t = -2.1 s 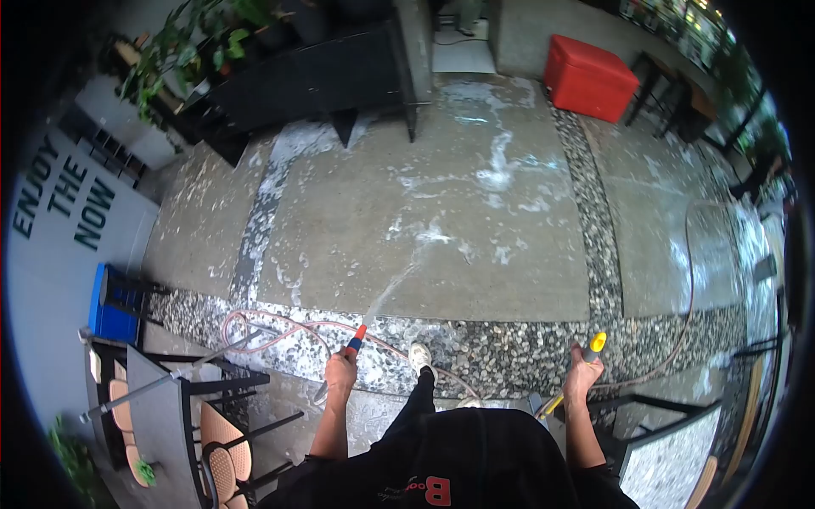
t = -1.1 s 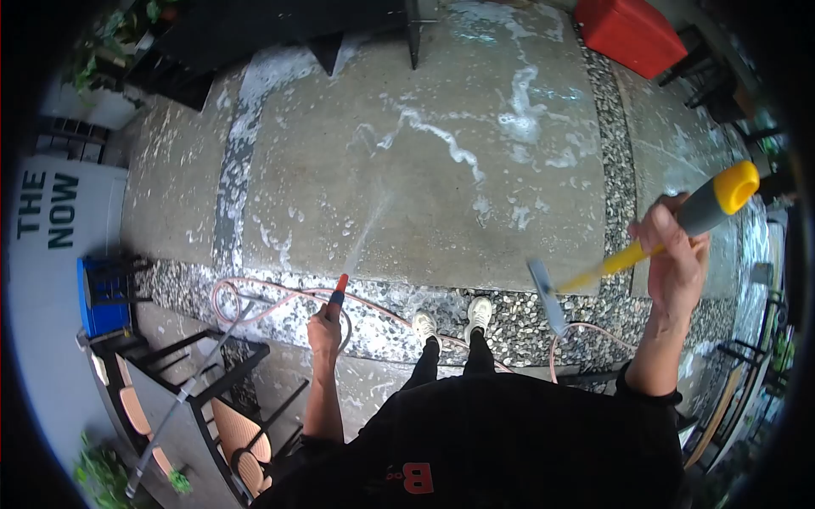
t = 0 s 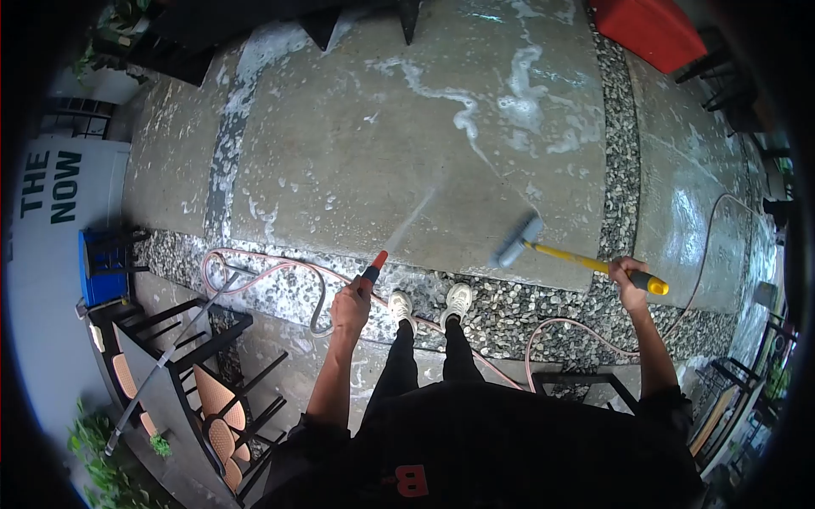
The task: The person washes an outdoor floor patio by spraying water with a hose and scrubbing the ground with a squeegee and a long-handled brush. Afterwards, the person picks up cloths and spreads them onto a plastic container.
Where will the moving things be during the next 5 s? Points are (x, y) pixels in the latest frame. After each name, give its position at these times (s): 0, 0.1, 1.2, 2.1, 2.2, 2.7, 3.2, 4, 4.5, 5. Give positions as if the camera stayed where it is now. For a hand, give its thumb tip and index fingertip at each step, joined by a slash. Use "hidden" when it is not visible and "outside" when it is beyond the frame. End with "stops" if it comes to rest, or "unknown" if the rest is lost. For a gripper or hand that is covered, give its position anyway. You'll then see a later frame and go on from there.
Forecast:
pink garden hose with orange and blue nozzle: (372, 272) (377, 268) (360, 167) (564, 158) (563, 153) (439, 122) (315, 266) (453, 372) (468, 319) (363, 178)
yellow long-handled brush with gray head: (576, 258) (596, 274) (422, 82) (692, 181) (696, 184) (666, 43) outside (653, 48) outside outside
left hand: (367, 282)/(360, 280) (372, 279)/(365, 274) (358, 173)/(349, 177) (567, 165)/(553, 163) (565, 162)/(550, 157) (443, 125)/(435, 137) (314, 251)/(322, 291) (448, 378)/(459, 375) (464, 316)/(479, 313) (359, 184)/(378, 182)
right hand: (614, 264)/(619, 277) (626, 271)/(630, 284) (422, 102)/(432, 101) (704, 188)/(706, 192) (700, 185)/(703, 189) (646, 9)/(650, 16) outside (657, 32)/(662, 36) outside outside

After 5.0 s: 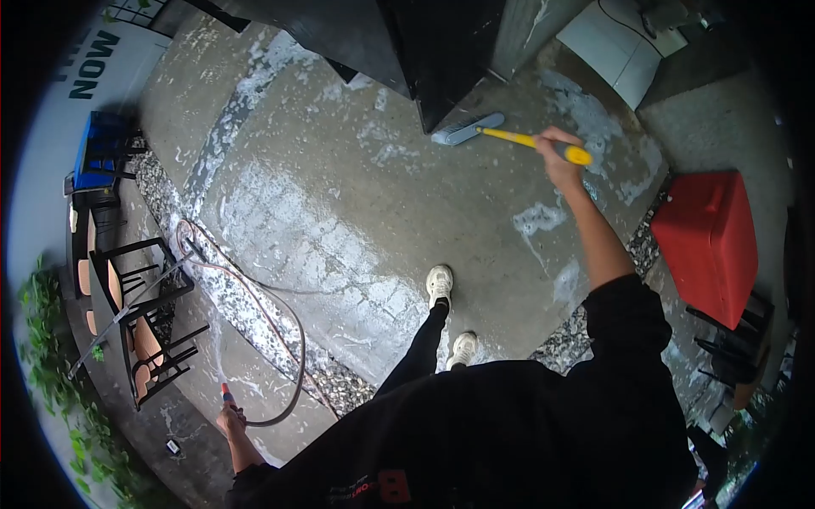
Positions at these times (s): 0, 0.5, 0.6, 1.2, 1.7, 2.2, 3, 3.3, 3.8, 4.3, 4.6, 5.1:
pink garden hose with orange and blue nozzle: (228, 397) (232, 376) (233, 379) (254, 400) (294, 362) (293, 338) (314, 314) (329, 317) (295, 327) (255, 406) (267, 411) (393, 488)
yellow long-handled brush with gray head: (520, 139) (618, 289) (629, 297) (688, 112) (647, 91) (708, 205) (724, 170) (704, 167) (706, 246) (654, 355) (654, 366) (685, 393)
left hand: (225, 400)/(233, 407) (232, 372)/(236, 384) (232, 374)/(238, 385) (252, 386)/(263, 399) (303, 347)/(304, 368) (328, 292)/(323, 318) (359, 266)/(347, 294) (365, 267)/(351, 294) (341, 282)/(328, 304) (269, 368)/(267, 381) (272, 404)/(274, 414) (397, 492)/(392, 494)
right hand: (541, 140)/(546, 150) (663, 268)/(661, 277) (676, 253)/(672, 258) (733, 117)/(736, 122) (662, 101)/(663, 109) (736, 229)/(735, 235) (758, 184)/(757, 183) (718, 177)/(716, 178) (724, 275)/(721, 281) (687, 373)/(682, 375) (683, 384)/(678, 390) (720, 399)/(728, 402)

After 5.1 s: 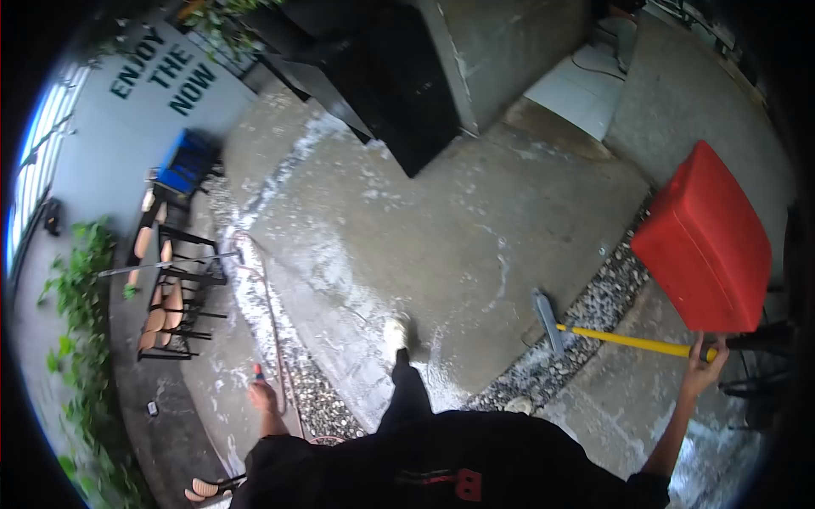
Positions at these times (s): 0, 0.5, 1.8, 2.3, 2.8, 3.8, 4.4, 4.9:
pink garden hose with orange and blue nozzle: (259, 377) outside outside outside outside outside outside outside
yellow long-handled brush with gray head: (627, 340) (646, 321) (655, 127) (626, 164) (499, 301) (608, 177) (610, 117) (621, 124)
left hand: (259, 379)/(257, 386) outside outside outside outside outside outside outside
right hand: (706, 340)/(725, 339) (701, 323)/(705, 312) (667, 117)/(665, 111) (643, 145)/(646, 141) (517, 260)/(527, 252) (646, 153)/(650, 154) (623, 97)/(623, 92) (635, 111)/(635, 102)

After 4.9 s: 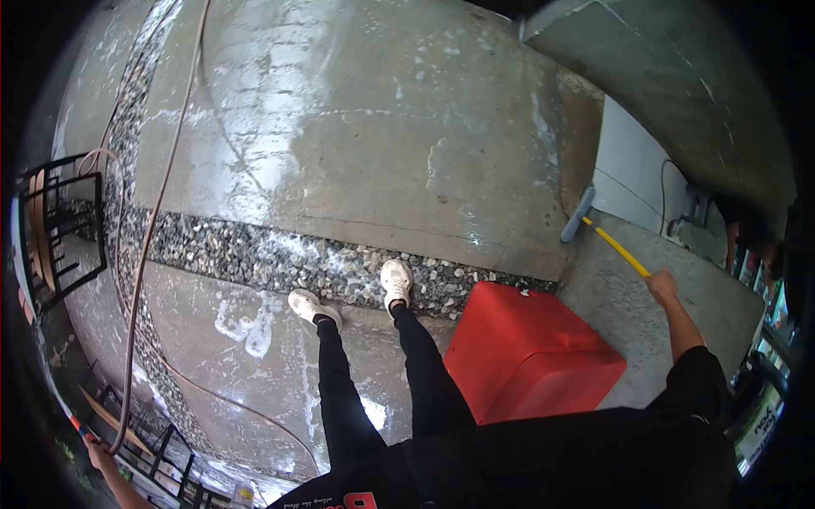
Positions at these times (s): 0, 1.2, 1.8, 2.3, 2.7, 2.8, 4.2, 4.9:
pink garden hose with orange and blue nozzle: (84, 431) (117, 429) (102, 421) (59, 397) hidden hidden (155, 191) (75, 246)
yellow long-handled brush with gray head: (624, 252) (147, 222) (171, 231) (614, 267) (617, 177) (626, 169) (561, 158) (170, 110)
left hand: (78, 431)/(90, 431) (117, 435)/(124, 436) (104, 424)/(110, 425) (63, 389)/(69, 388) (59, 397)/(67, 399) (62, 402)/(70, 405) (154, 197)/(153, 203) (78, 254)/(74, 253)
right hand: (649, 280)/(660, 278) (140, 205)/(149, 203) (195, 242)/(212, 241) (637, 315)/(653, 319) (643, 193)/(649, 198) (647, 182)/(654, 188) (621, 185)/(635, 196) (189, 95)/(198, 99)

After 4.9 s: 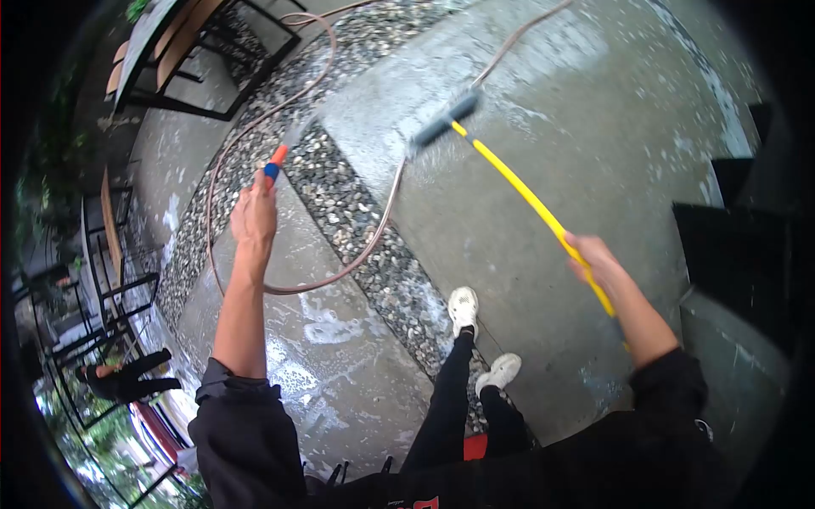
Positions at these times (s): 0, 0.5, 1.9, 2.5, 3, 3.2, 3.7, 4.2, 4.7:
pink garden hose with orange and blue nozzle: (273, 169) (287, 132) (476, 105) (447, 88) (445, 119) (431, 97) (356, 87) (420, 118) (376, 93)
yellow long-handled brush with gray head: (530, 199) (459, 187) (688, 443) (712, 417) (712, 375) (728, 330) (714, 150) (734, 291) (634, 201)
left hand: (273, 188)/(262, 173) (296, 158)/(277, 141) (472, 130)/(465, 104) (445, 114)/(435, 84) (439, 144)/(432, 113) (422, 121)/(420, 92) (355, 109)/(346, 87) (426, 139)/(405, 123) (384, 109)/(363, 104)
right hand: (566, 233)/(567, 248) (525, 280)/(520, 292) (684, 485)/(687, 489) (714, 449)/(711, 459) (722, 393)/(723, 396) (738, 351)/(740, 355) (753, 174)/(749, 171) (765, 349)/(762, 351) (706, 263)/(701, 272)

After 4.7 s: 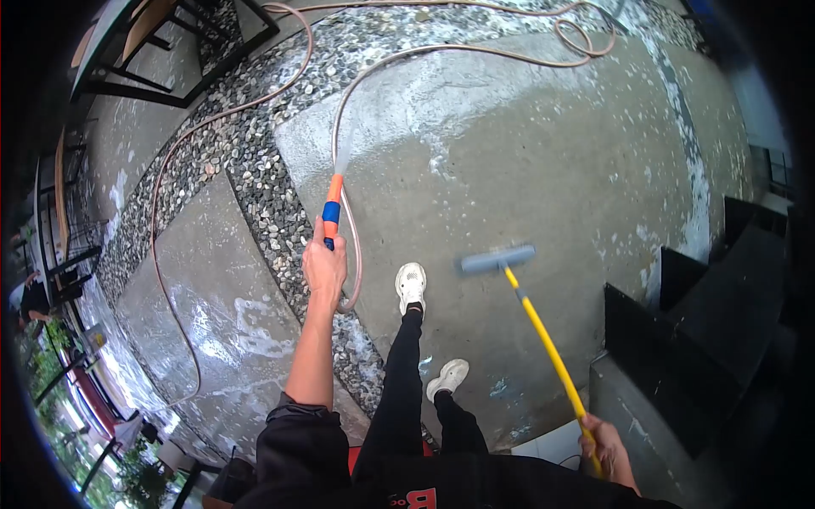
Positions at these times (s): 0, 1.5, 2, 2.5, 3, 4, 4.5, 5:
pink garden hose with orange and blue nozzle: (331, 211) (342, 109) outside outside outside (619, 2) (614, 9) (670, 63)
yellow long-handled brush with gray head: (548, 344) (444, 121) (571, 315) (586, 250) (669, 62) (673, 114) (673, 122) (674, 140)
left hand: (337, 239)/(316, 219) (338, 129)/(323, 115) outside (523, 2)/outside (594, 7)/outside (614, 5)/outside (607, 8)/(606, 1) (665, 59)/(663, 53)
right hand: (584, 416)/(580, 417) (475, 175)/(474, 172) (561, 442)/(582, 410) (583, 391)/(583, 383) (668, 104)/(670, 100) (674, 186)/(679, 185) (666, 163)/(668, 164) (672, 172)/(671, 179)

